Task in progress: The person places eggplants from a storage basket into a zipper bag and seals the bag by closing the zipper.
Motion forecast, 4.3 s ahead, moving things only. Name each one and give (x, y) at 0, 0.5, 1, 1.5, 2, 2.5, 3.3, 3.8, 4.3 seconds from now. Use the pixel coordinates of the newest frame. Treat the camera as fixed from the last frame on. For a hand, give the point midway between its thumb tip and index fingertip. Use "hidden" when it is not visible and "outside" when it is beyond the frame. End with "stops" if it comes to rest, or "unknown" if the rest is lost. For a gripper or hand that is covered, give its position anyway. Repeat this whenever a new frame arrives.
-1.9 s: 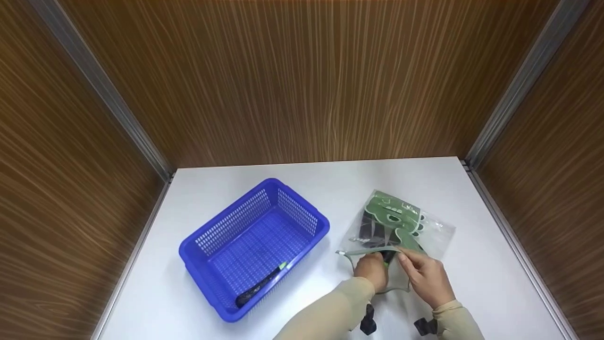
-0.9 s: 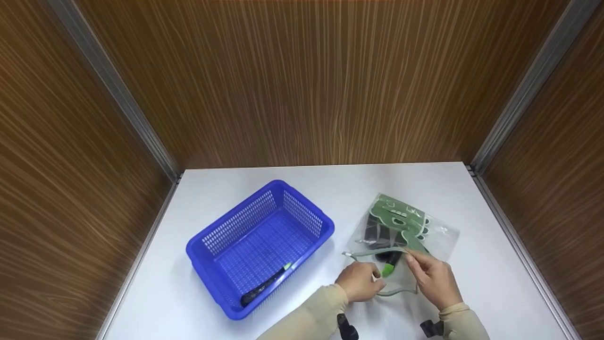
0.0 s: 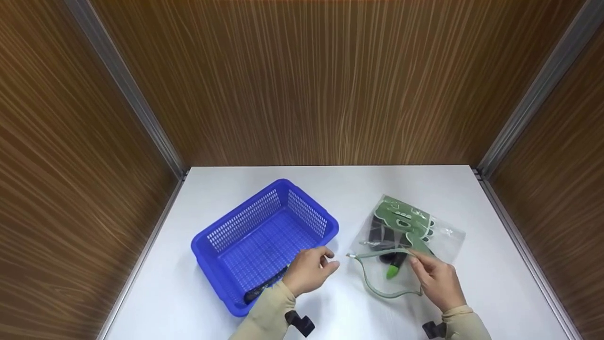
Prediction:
left hand: (341, 257) (320, 244) (294, 244) (279, 248) (279, 258) (273, 266) (270, 282) stops

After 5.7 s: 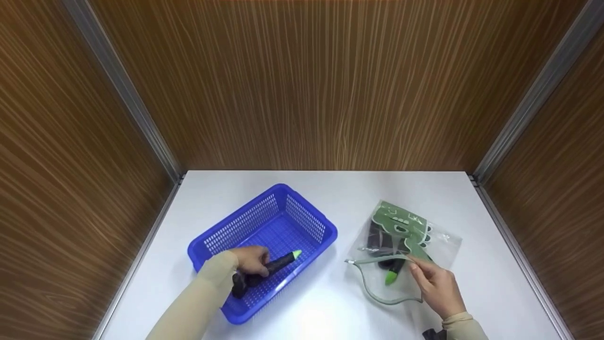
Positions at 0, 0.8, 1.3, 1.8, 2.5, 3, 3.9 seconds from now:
dark purple eggplant with green stem: (273, 267) (277, 258) (288, 252) (307, 256) (327, 267) (343, 276) (362, 286)
left hand: (272, 268) (275, 259) (285, 254) (303, 258) (323, 269) (337, 277) (354, 287)

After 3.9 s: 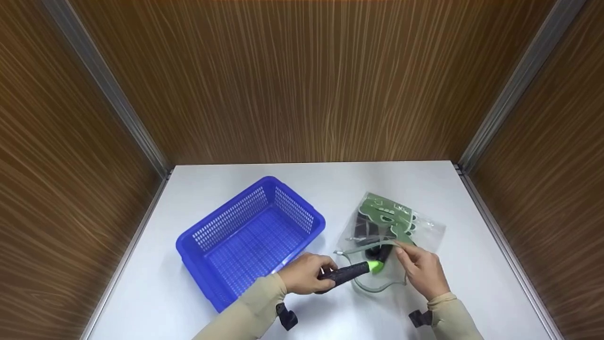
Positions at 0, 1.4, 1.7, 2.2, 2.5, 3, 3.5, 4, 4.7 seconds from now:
dark purple eggplant with green stem: (348, 274) (368, 278) (375, 276) (379, 265) (383, 261) (386, 258) stops
left hand: (341, 275) (365, 277) (372, 274) (376, 268) (381, 266) (386, 261) (389, 260) (388, 263) (385, 264)

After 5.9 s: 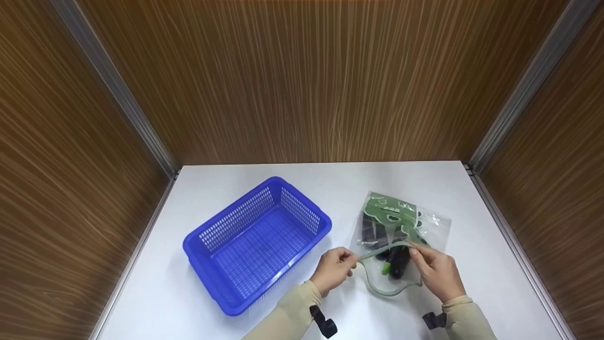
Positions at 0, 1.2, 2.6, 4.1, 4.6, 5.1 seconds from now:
left hand: (363, 256) (362, 258) (361, 256) (374, 262) stops
right hand: (414, 243) (421, 246) (405, 250) (377, 263) stops

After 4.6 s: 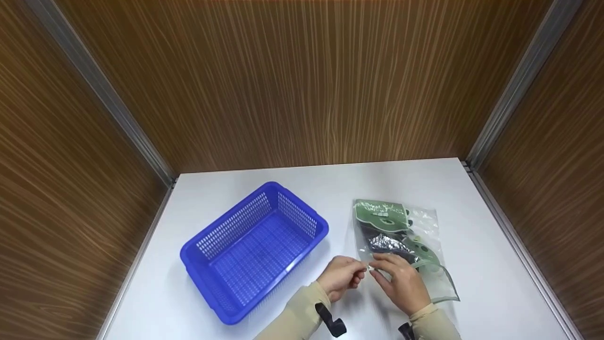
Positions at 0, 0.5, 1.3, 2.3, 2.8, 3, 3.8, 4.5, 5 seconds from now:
clear zipper bag with green dinosaur print: (401, 246) (400, 244) (392, 240) (386, 235) (383, 232) (382, 231) (377, 230) stops
left hand: (371, 266) (369, 266) (359, 264) (355, 266) (352, 267) (351, 268) (343, 272) (343, 272) (337, 277)
right hand: (375, 266) (377, 264) (388, 263) (407, 253) (421, 248) (426, 246) (443, 244) (441, 254) (434, 270)

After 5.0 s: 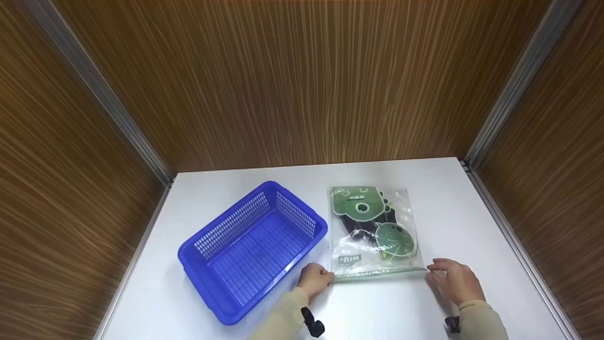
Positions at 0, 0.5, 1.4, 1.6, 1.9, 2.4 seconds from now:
right hand: (431, 270) (432, 283) (430, 279) (430, 276) (431, 270) (425, 256)

